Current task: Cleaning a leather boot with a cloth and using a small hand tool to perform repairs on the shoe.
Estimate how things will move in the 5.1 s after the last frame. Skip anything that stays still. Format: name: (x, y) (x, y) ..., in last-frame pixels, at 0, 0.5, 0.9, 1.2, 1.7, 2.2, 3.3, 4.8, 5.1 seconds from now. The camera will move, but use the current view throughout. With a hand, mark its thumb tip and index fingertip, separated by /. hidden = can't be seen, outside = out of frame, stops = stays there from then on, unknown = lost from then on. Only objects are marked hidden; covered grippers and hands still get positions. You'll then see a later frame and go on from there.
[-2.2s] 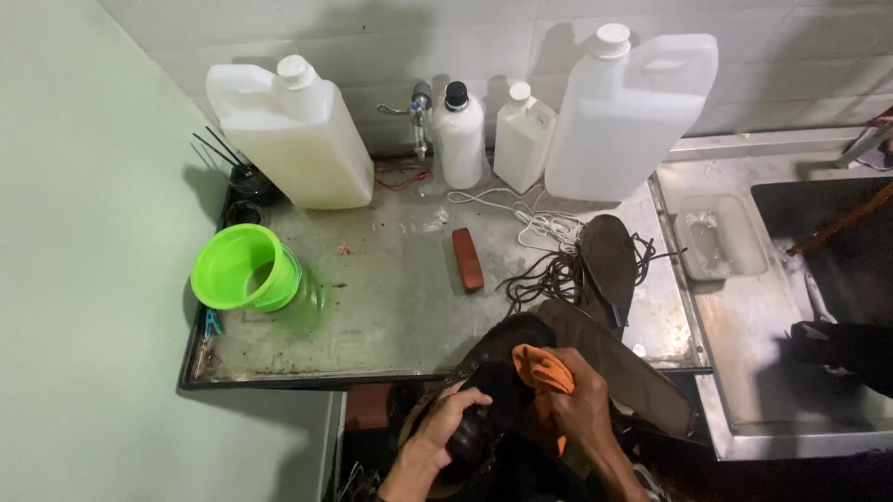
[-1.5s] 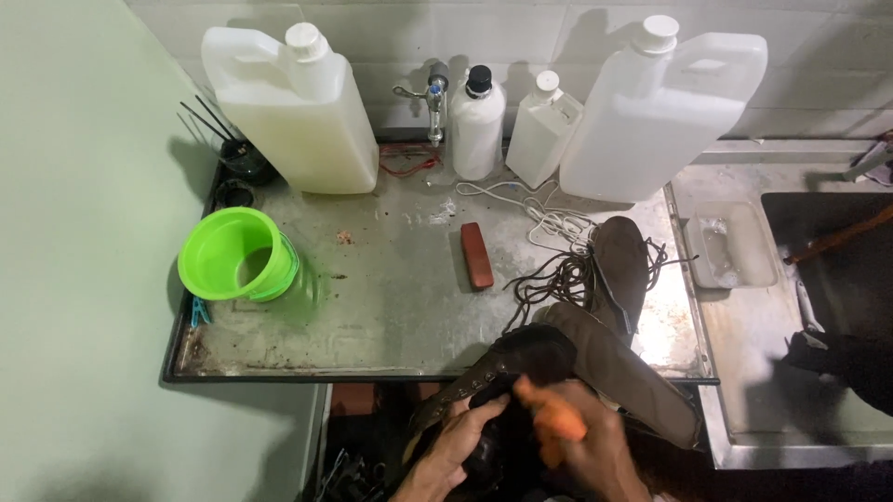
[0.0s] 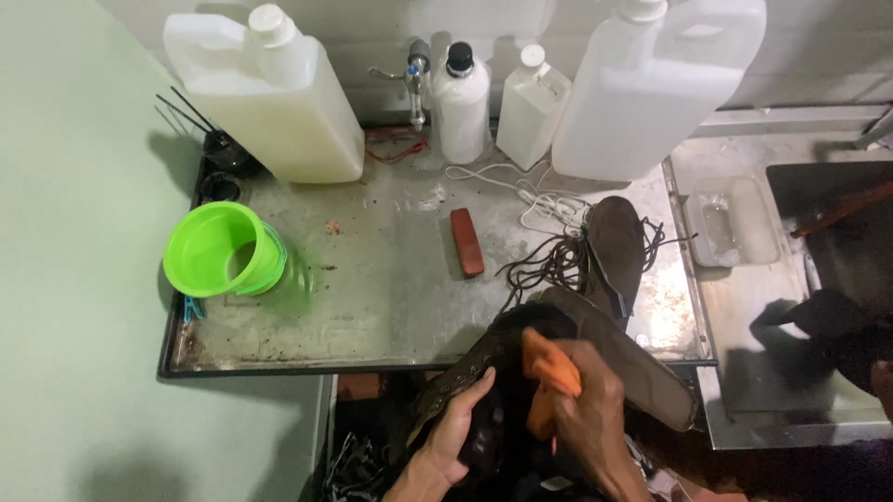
dark leather boot: (491, 383) (488, 383) (488, 385) (493, 384) (495, 384) (490, 370) (516, 364) (492, 359) (494, 365)
orange cloth: (550, 374) (522, 375) (516, 385) (558, 377) (563, 363) (508, 401) (623, 355) (530, 353) (539, 350)
left hand: (494, 368)/(511, 358) (493, 368)/(517, 365) (494, 367)/(520, 356) (494, 368)/(520, 372) (496, 369)/(526, 368) (484, 368)/(511, 366) (477, 346)/(502, 344) (503, 345)/(513, 365) (507, 354)/(489, 394)
right hand: (552, 369)/(547, 353) (514, 382)/(514, 362) (515, 401)/(503, 374) (560, 381)/(544, 356) (561, 368)/(557, 346) (515, 417)/(491, 393) (618, 320)/(614, 306) (529, 365)/(520, 345) (540, 362)/(539, 340)

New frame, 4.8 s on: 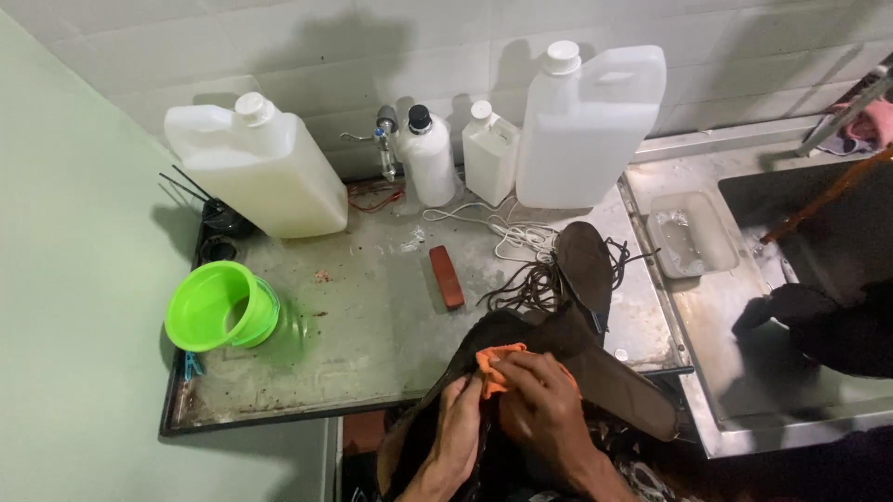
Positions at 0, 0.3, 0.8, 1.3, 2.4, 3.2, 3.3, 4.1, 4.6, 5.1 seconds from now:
dark leather boot: (474, 379) (476, 384) (469, 387) (470, 399) (476, 419) (477, 402) (473, 397) (466, 417) (455, 424) (454, 422)
orange cloth: (505, 368) (510, 363) (487, 387) (497, 390) (500, 390) (502, 397) (509, 396) (528, 405) (618, 363) (578, 364)
left hand: (483, 365)/(495, 384) (487, 373)/(472, 413) (470, 374)/(510, 369) (471, 395)/(503, 374) (454, 413)/(475, 412) (469, 386)/(514, 391) (482, 390)/(511, 393) (467, 416)/(444, 454) (428, 432)/(413, 437) (421, 406)/(402, 437)
right hand: (505, 380)/(495, 362) (512, 375)/(509, 353) (493, 399)/(480, 388) (518, 410)/(488, 418) (502, 395)/(492, 382) (509, 419)/(497, 410) (517, 411)/(509, 403) (532, 374)/(522, 370) (622, 312)/(633, 301) (613, 295)/(605, 315)

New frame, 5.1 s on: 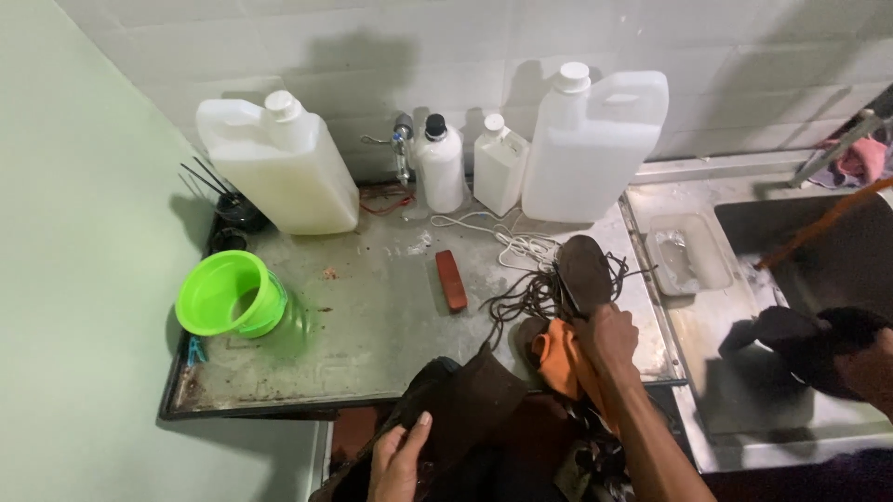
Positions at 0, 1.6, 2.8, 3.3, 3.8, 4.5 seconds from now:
dark leather boot: (453, 421) (464, 407) (469, 366) (460, 367) (462, 368) (474, 374)
thin black brush tool: (575, 307) hidden hidden hidden (523, 371) (499, 389)
right hand: (610, 308)/(602, 328) (500, 451)/(514, 335) (507, 346)/(501, 352) (491, 348)/(483, 364) (509, 342)/(510, 318) (553, 431)/(532, 401)

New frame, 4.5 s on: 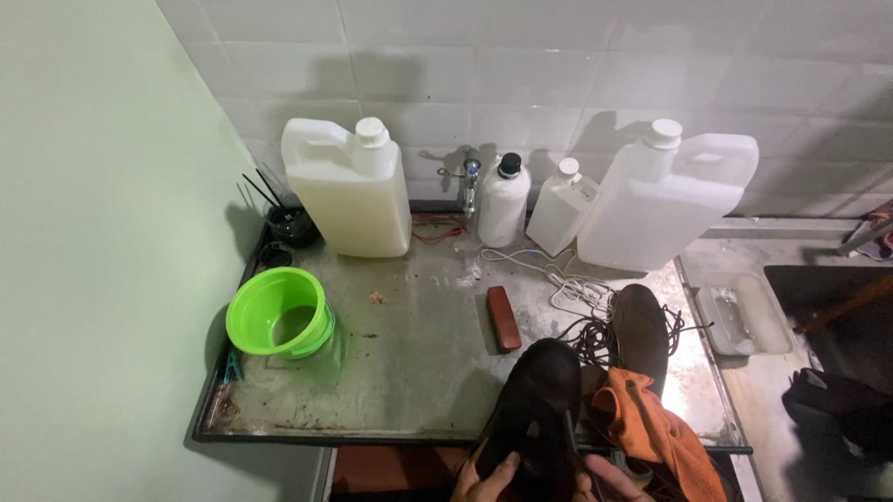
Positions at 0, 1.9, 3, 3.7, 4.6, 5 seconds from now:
dark leather boot: (534, 418) (563, 401) (541, 446) (536, 443) (531, 449) (529, 446)
thin black brush tool: (571, 439) (273, 300) (555, 416) (543, 432) (583, 391) (561, 421)
left hand: (514, 452)/(511, 433) (506, 452)/(501, 422) (508, 451)/(522, 444) (504, 448)/(492, 487) (511, 452)/(513, 458) (519, 457)/(527, 450)
right hand: (619, 490)/(594, 454) (282, 312)/(292, 307) (543, 427)/(539, 398) (534, 443)/(536, 434) (560, 409)/(567, 394) (555, 431)/(545, 407)

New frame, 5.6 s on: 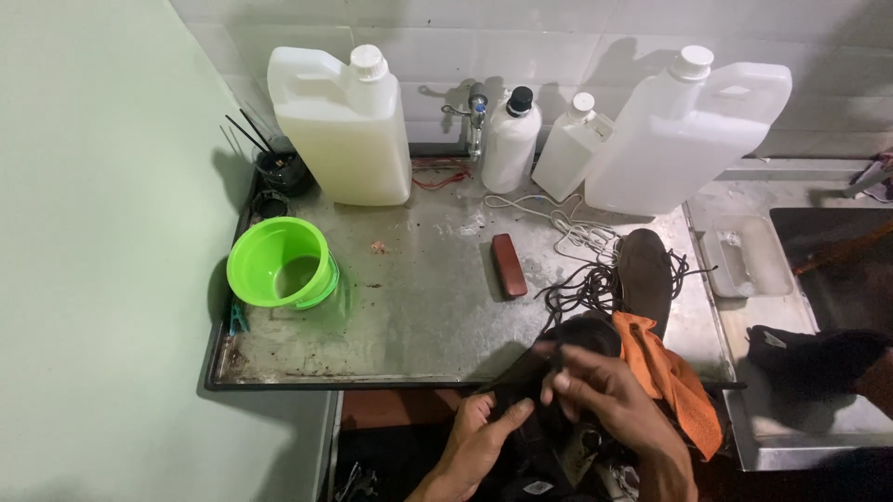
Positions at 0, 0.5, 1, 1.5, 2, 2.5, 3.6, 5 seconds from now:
thin black brush tool: (557, 356) (541, 347) (558, 334) (554, 344) (555, 348) (548, 362) (566, 351) (624, 372)
left hand: (533, 398)/(540, 401) (529, 400)/(537, 399) (526, 402)/(534, 403) (529, 405)/(522, 425) (527, 403)/(531, 417) (528, 403)/(534, 415) (531, 404)/(540, 411) (540, 413)/(542, 429)
right hand: (556, 378)/(534, 351) (549, 373)/(529, 343) (546, 374)/(527, 348) (548, 366)/(537, 357) (549, 376)/(531, 358) (549, 387)/(533, 374) (559, 367)/(549, 355) (593, 374)/(605, 371)

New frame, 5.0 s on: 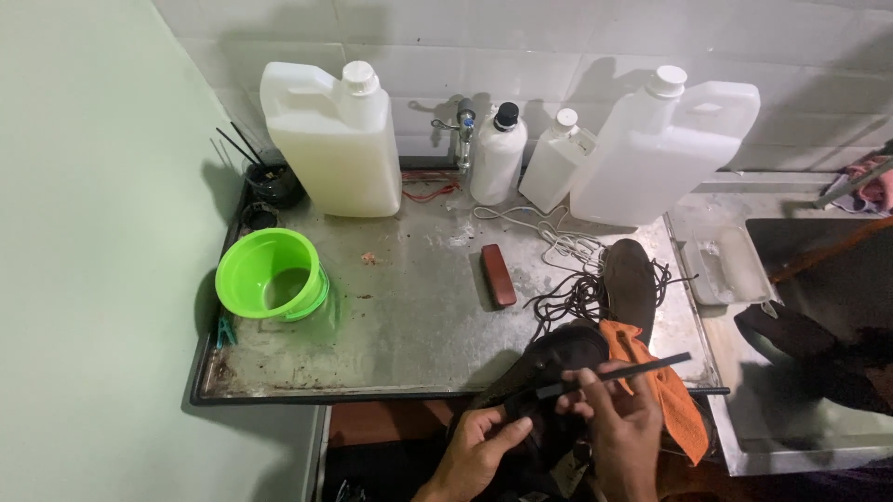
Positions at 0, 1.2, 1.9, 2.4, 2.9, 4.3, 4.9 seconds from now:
thin black brush tool: (611, 375) (619, 397) (611, 390) (583, 367) (587, 382) (589, 373) (595, 394)
left hand: (530, 418)/(533, 434) (509, 395)/(519, 413) (505, 395)/(506, 396) (512, 414)/(514, 410) (511, 429)/(511, 416) (502, 404)/(497, 406) (497, 399)/(494, 393)
right hand: (581, 378)/(593, 375) (592, 403)/(598, 404) (590, 398)/(595, 398) (565, 368)/(571, 368) (572, 374)/(582, 371) (560, 393)/(560, 390) (567, 415)/(564, 418)

